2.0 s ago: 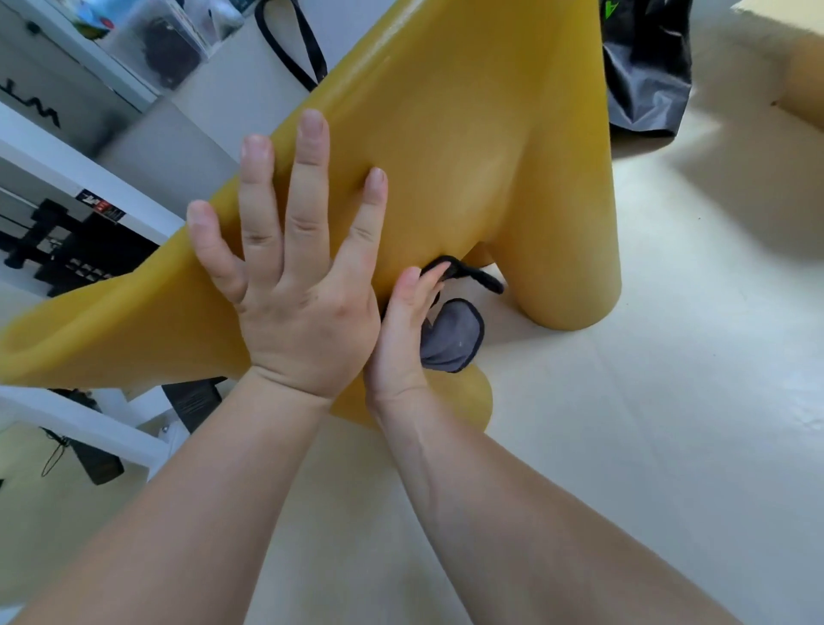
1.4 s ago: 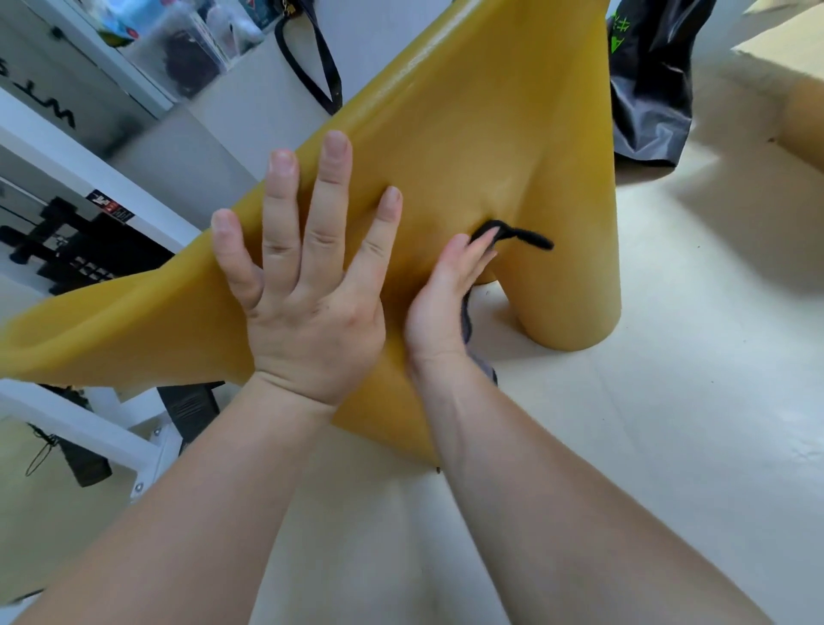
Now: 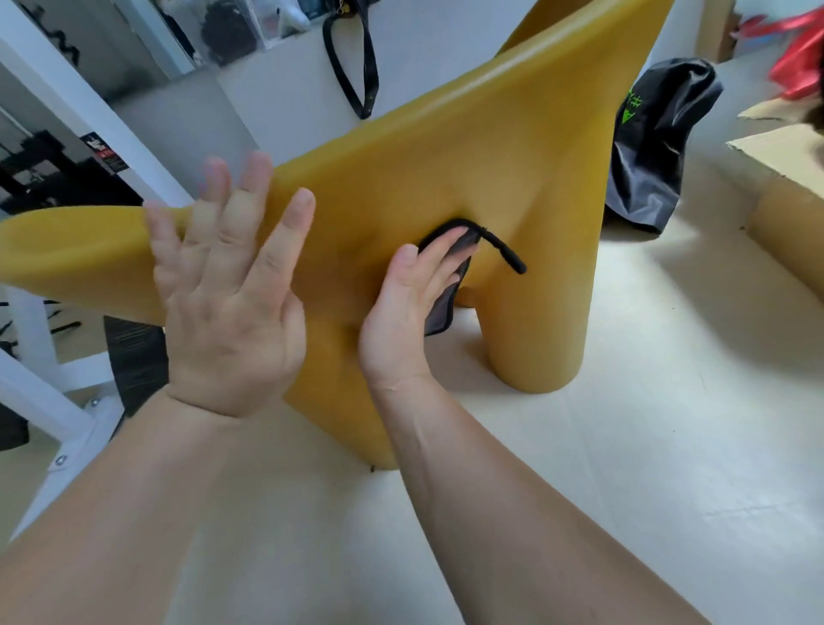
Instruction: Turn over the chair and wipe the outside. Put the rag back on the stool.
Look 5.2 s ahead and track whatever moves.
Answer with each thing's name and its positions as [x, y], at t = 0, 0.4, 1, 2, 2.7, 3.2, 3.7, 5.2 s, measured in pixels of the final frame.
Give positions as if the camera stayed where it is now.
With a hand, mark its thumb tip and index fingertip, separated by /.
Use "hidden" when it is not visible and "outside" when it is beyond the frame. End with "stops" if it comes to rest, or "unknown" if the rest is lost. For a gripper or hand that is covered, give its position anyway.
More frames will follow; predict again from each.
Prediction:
dark gray rag: [445, 290] [446, 307] [398, 426] [452, 433] [465, 449] [564, 366] outside hidden
left hand: [258, 265]/[286, 175] [340, 339]/[324, 296] [366, 375]/[360, 381] [387, 465]/[374, 468] [408, 465]/[405, 414] [447, 344]/[473, 328] outside unknown
right hand: [414, 236]/[468, 219] [384, 239]/[446, 199] [439, 372]/[437, 337] [495, 380]/[489, 383] [554, 402]/[520, 389] [670, 370]/[658, 334] unknown

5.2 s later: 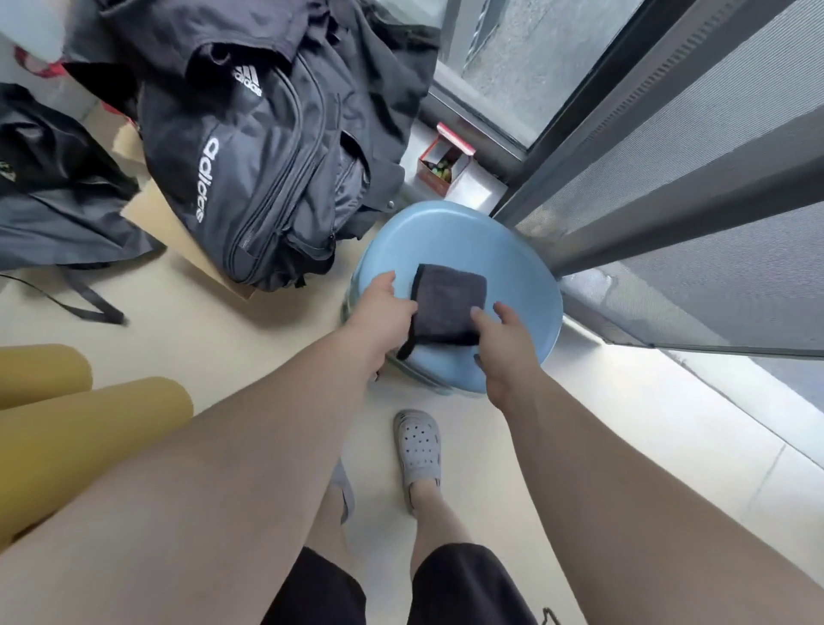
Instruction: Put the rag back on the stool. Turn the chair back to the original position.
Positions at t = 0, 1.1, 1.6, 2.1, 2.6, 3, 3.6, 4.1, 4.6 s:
yellow plastic chair: [71, 425] outside outside outside outside outside outside outside outside
dark gray rag: [448, 307] [403, 341] [403, 341] [403, 341] [403, 341] [403, 341] [403, 341] hidden hidden
left hand: [412, 305]/[398, 274] outside outside outside outside outside outside outside outside
right hand: [471, 311]/[485, 305] outside outside outside outside outside outside outside outside

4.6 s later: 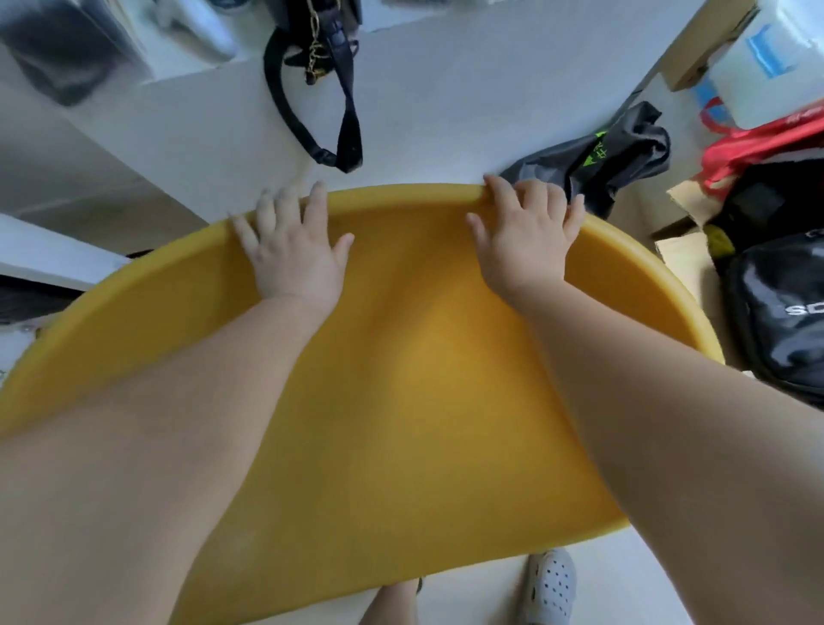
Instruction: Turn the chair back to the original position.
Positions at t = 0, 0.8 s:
yellow plastic chair: [380, 399] [379, 344]
left hand: [345, 235]/[317, 186] [312, 155]/[288, 136]
right hand: [472, 214]/[493, 178] [430, 162]/[468, 121]

